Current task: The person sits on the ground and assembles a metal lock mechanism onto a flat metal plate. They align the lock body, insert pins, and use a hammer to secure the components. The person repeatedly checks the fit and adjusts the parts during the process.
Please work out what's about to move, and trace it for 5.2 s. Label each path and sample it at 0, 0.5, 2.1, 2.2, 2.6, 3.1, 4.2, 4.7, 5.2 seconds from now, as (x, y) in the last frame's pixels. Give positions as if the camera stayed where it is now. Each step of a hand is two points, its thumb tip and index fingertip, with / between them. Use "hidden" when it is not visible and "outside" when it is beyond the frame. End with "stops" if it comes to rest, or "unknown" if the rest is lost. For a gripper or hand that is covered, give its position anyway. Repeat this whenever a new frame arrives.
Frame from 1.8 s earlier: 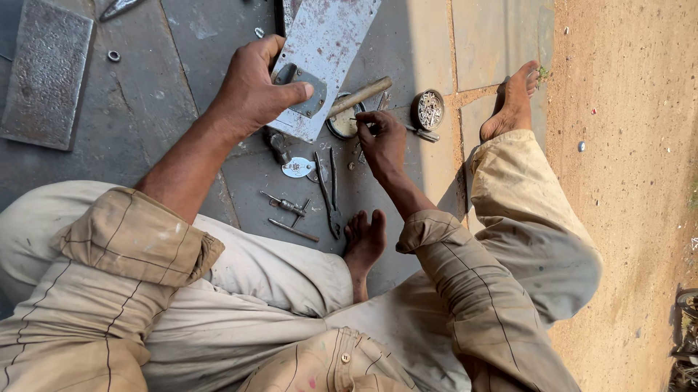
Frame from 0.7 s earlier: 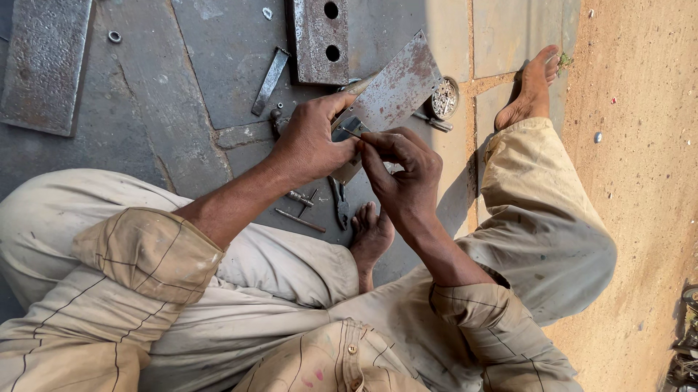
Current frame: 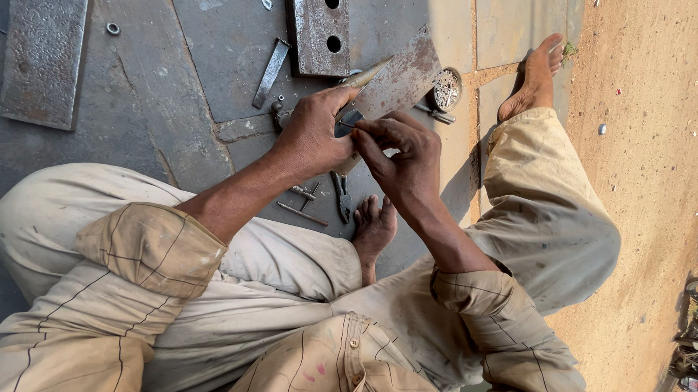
rusty flat metal plate: (390, 91) (387, 90) (391, 57) (392, 53) (383, 30) outside (380, 63) (379, 82) (401, 100)
blue-grey lock body: (348, 122) (346, 121) (364, 91) (364, 87) (353, 69) (321, 47) (352, 112) (355, 124) (372, 148)
thin metal nail: (347, 124) (346, 124) hidden hidden hidden (481, 131) (476, 125) (455, 125) (430, 120)
left hand: (368, 136)/(360, 88) (364, 134)/(358, 89) (375, 94)/(372, 56) (375, 91)/(372, 54) (365, 72)/(359, 33) (325, 53)/(320, 6) (352, 112)/(347, 76) (358, 126)/(351, 88) (374, 151)/(368, 114)

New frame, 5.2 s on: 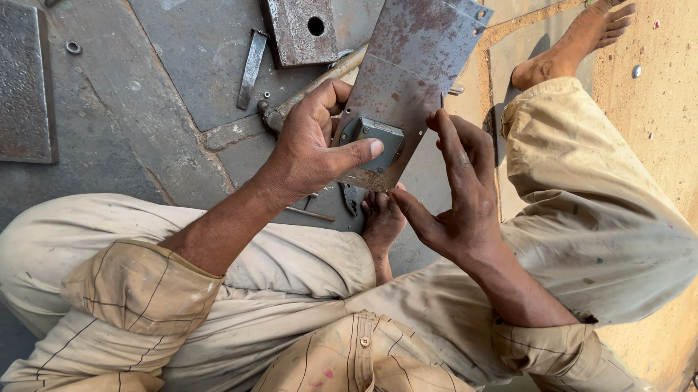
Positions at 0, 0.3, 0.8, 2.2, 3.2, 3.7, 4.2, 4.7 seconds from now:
rusty flat metal plate: (406, 82) (412, 81) (415, 82) (379, 120) (352, 61) (370, 71) (386, 75) (394, 82)
blue-grey lock body: (374, 145) (376, 149) (378, 150) (463, 128) (308, 233) stops
thin metal nail: (442, 102) (429, 105) (434, 103) hidden (332, 193) hidden hidden hidden
left hand: (379, 145)/(368, 102) (382, 150)/(372, 109) (382, 151)/(373, 109) (332, 101)/(351, 122) (280, 51)/(319, 63) (315, 77)/(334, 74) (328, 88)/(343, 84) (337, 98)/(352, 95)
right hand: (395, 192)/(441, 112) (389, 193)/(429, 115) (388, 188)/(432, 116) (492, 134)/(480, 106) (334, 201)/(334, 193) (376, 175)/(363, 123) (362, 189)/(338, 156) (352, 194)/(323, 144)

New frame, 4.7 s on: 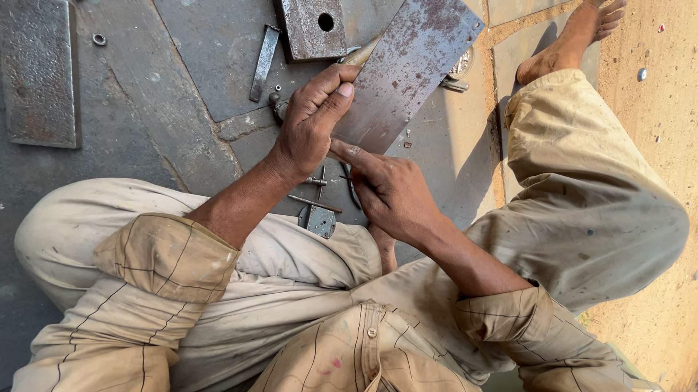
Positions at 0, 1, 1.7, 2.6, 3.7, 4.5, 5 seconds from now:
rusty flat metal plate: (401, 71) (341, 16) (321, 20) (389, 82) (351, 170) stops
blue-grey lock body: (318, 220) (318, 215) (365, 176) (365, 134) stops
thin metal nail: hidden hidden hidden (399, 108) hidden (406, 143) (406, 143)
left hand: (346, 87)/(361, 85) (293, 34)/(311, 28) (282, 23)/(300, 27) (346, 99)/(356, 101) (344, 118)/(344, 141) (346, 115)/(341, 143) (348, 119)/(339, 145)
right hand: (361, 181)/(333, 132) (328, 236)/(328, 206) (379, 205)/(387, 165) (373, 161)/(388, 115) (382, 164)/(389, 125) (380, 165)/(393, 119) (376, 167)/(393, 120)

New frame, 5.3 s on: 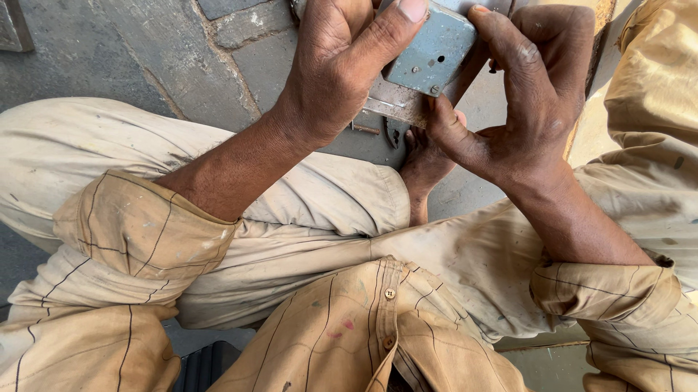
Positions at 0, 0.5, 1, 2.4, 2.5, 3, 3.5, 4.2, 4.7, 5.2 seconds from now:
rusty flat metal plate: (397, 100) (389, 94) (389, 94) (450, 0) outside outside outside outside outside outside
blue-grey lock body: (431, 50) (426, 46) (426, 47) (421, 50) (423, 49) (425, 53) (428, 69) (426, 71) (426, 64) (427, 57)
thin metal nail: (493, 65) (492, 66) (490, 67) (498, 36) (498, 35) (502, 39) (526, 57) (517, 61) (517, 46) (509, 46)
left hand: (403, 10)/(395, 53) (379, 25)/outside (371, 18)/outside outside/(403, 4) (393, 9)/outside (411, 30)/outside outside outside outside outside/(402, 26)
right hand: (439, 101)/(485, 21) (440, 100)/(486, 19) (439, 100)/(484, 19) (425, 92)/(479, 19) (425, 92)/(480, 21) (434, 92)/(486, 23) (446, 91)/(491, 50) (439, 94)/(485, 53) (441, 93)/(490, 42) (439, 93)/(494, 30)

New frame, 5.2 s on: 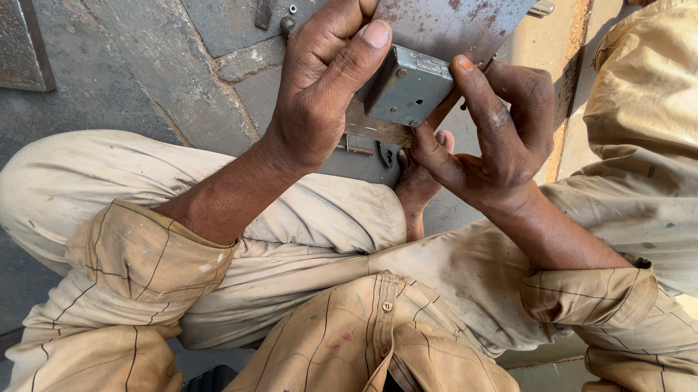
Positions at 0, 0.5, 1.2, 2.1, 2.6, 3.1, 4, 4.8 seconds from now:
rusty flat metal plate: (438, 27) (378, 122) stops
blue-grey lock body: (409, 87) (405, 76) (405, 81) (402, 83) (403, 81) (400, 81) (394, 83) (392, 81)
thin metal nail: (480, 76) (471, 66) (457, 95) hidden hidden hidden hidden hidden
left hand: (377, 34)/(384, 63) (372, 31)/(367, 85) (371, 51)/(387, 57) (374, 48)/(382, 70) (373, 47)/(386, 67) (370, 53)/(381, 52) (394, 63)/(378, 68) (392, 75)/(363, 50)
right hand: (423, 118)/(464, 64) (416, 121)/(457, 54) (425, 125)/(447, 58) (418, 125)/(443, 60) (417, 120)/(440, 56) (414, 113)/(441, 54) (415, 118)/(436, 58) (409, 121)/(432, 60)

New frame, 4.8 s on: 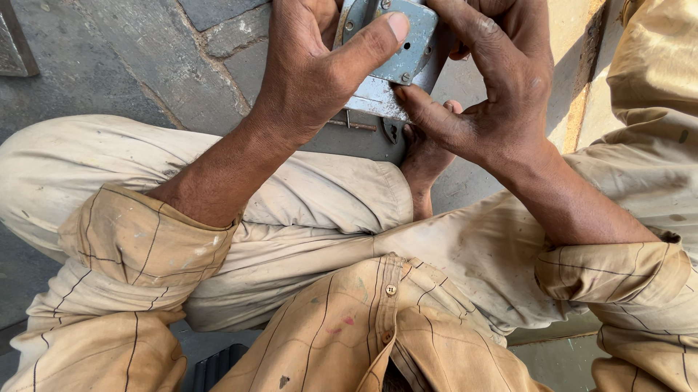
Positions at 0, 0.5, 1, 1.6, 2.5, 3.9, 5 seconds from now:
rusty flat metal plate: (377, 94) (376, 94) outside outside outside outside outside
blue-grey lock body: (393, 41) (392, 40) outside outside outside outside outside
left hand: (392, 34)/(359, 7) (400, 31)/(377, 25) outside outside outside outside outside
right hand: (413, 86)/(436, 11) (404, 85)/(434, 4) outside outside outside outside outside

